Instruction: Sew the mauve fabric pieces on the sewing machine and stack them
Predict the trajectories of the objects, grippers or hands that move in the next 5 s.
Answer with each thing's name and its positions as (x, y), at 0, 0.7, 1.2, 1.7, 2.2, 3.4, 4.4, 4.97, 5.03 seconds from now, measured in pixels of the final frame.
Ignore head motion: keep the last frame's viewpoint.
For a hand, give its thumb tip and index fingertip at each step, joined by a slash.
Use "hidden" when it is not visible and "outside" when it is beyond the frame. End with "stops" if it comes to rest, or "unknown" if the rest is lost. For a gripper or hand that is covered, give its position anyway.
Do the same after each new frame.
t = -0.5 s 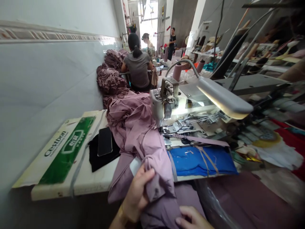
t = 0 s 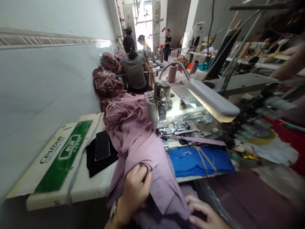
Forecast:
mauve fabric piece: (155, 175) (152, 163) (148, 150) (144, 138) (141, 137) (143, 139) (133, 124) (128, 128) (128, 128)
left hand: (146, 170)/(146, 182) (145, 133)/(146, 130) (143, 121)/(146, 107) (144, 103)/(145, 98) (151, 165)/(153, 172) (161, 173)/(148, 156) (148, 130)/(140, 114) (150, 173)/(154, 164) (163, 195)/(170, 188)
right hand: (190, 218)/(192, 221) (176, 182)/(175, 176) (171, 170)/(169, 169) (163, 154)/(163, 153) (163, 175)/(166, 185) (172, 167)/(177, 167) (162, 145)/(159, 140) (174, 194)/(169, 186) (174, 193)/(170, 185)

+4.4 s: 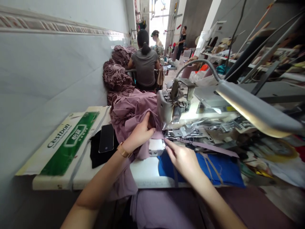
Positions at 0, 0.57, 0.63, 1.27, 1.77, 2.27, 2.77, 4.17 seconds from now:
mauve fabric piece: (141, 121) (135, 127) stops
mauve fabric piece: hidden (166, 220) (166, 220) (166, 218) outside (159, 208) (170, 207) (157, 215)
left hand: (155, 129)/(149, 112) (153, 174)/(159, 165) (164, 198)/(173, 193) unknown
right hand: (169, 147)/(166, 141) (174, 198)/(169, 188) (174, 196)/(169, 187) (178, 195)/(174, 192) (177, 207)/(175, 202) (168, 167)/(169, 168) (183, 178)/(182, 178) (169, 185)/(164, 181)

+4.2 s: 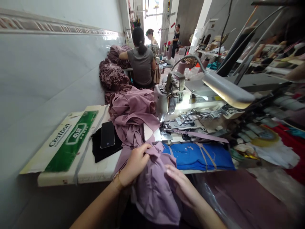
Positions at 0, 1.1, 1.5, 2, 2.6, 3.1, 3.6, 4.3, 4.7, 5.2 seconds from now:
mauve fabric piece: (157, 181) (158, 179) (157, 172) (156, 169) (161, 166) (162, 163) (161, 158) (165, 161) (162, 147) (155, 137)
left hand: (148, 153)/(155, 151) (168, 160)/(170, 143) (161, 136)/(164, 137) (160, 142)/(168, 136) (159, 137)/(165, 133) (157, 127)/(160, 124) (149, 177)/(161, 167) (157, 152)/(157, 146) (155, 127)/(154, 130) (152, 110)/(150, 113)
right hand: (168, 169)/(163, 167) (167, 161)/(164, 158) (166, 150)/(168, 155) (166, 168)/(165, 170) (180, 177)/(171, 169) (173, 161)/(166, 155) (177, 163)/(167, 157) (183, 192)/(175, 193) (175, 169)/(176, 175) (167, 145)/(168, 152)

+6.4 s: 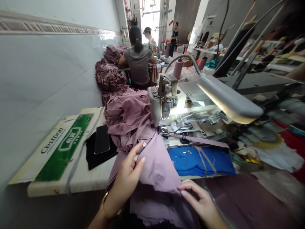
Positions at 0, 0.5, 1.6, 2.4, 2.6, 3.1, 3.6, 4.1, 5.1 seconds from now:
mauve fabric piece: (153, 159) (150, 148) (138, 117) (129, 116) stops
mauve fabric piece: (153, 209) (153, 209) (153, 209) (148, 168) (157, 179) (155, 165) (153, 155) (150, 160) (153, 173)
left hand: (144, 158)/(143, 144) (141, 129)/(143, 121) (127, 96)/(133, 94) (151, 153)/(164, 148) (154, 146)/(165, 142) (150, 139)/(160, 136) (153, 162)/(152, 178) (139, 162)/(141, 157) (149, 162)/(149, 163)
right hand: (181, 190)/(179, 191) (178, 176)/(176, 177) (163, 147)/(160, 138) (158, 173)/(152, 167) (176, 172)/(167, 166) (169, 168)/(167, 168) (169, 168)/(166, 168) (164, 182)/(156, 178) (178, 217)/(175, 218)

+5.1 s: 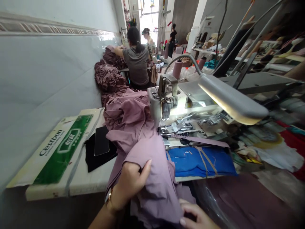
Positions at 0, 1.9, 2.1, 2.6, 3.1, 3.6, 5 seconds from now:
mauve fabric piece: (153, 175) (151, 131) (143, 126) (137, 121) (129, 120) stops
mauve fabric piece: (155, 188) (155, 188) (155, 188) (155, 188) (150, 185) (153, 192) (154, 177)
left hand: (149, 163)/(149, 165) (143, 116)/(148, 112) (157, 157)/(164, 151) (151, 135)/(156, 130) (143, 135)/(146, 133) (151, 161)/(159, 161) (153, 149)/(163, 143)
right hand: (179, 219)/(176, 221) (164, 153)/(162, 152) (165, 152)/(161, 150) (164, 147)/(160, 145) (165, 160)/(162, 160) (159, 165)/(157, 165) (165, 150)/(164, 153)

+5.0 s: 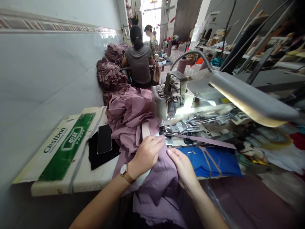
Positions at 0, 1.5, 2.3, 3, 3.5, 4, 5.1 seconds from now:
mauve fabric piece: (160, 178) (162, 163) (161, 173) (160, 163) (157, 150) (151, 139) (145, 132)
left hand: (157, 149)/(167, 143) (169, 181)/(166, 189) (154, 177)/(154, 186) (152, 137)/(148, 144) (150, 126)/(151, 115) (148, 116)/(149, 115) (134, 107)/(133, 108)
right hand: (169, 150)/(167, 153) (178, 185)/(178, 189) unknown

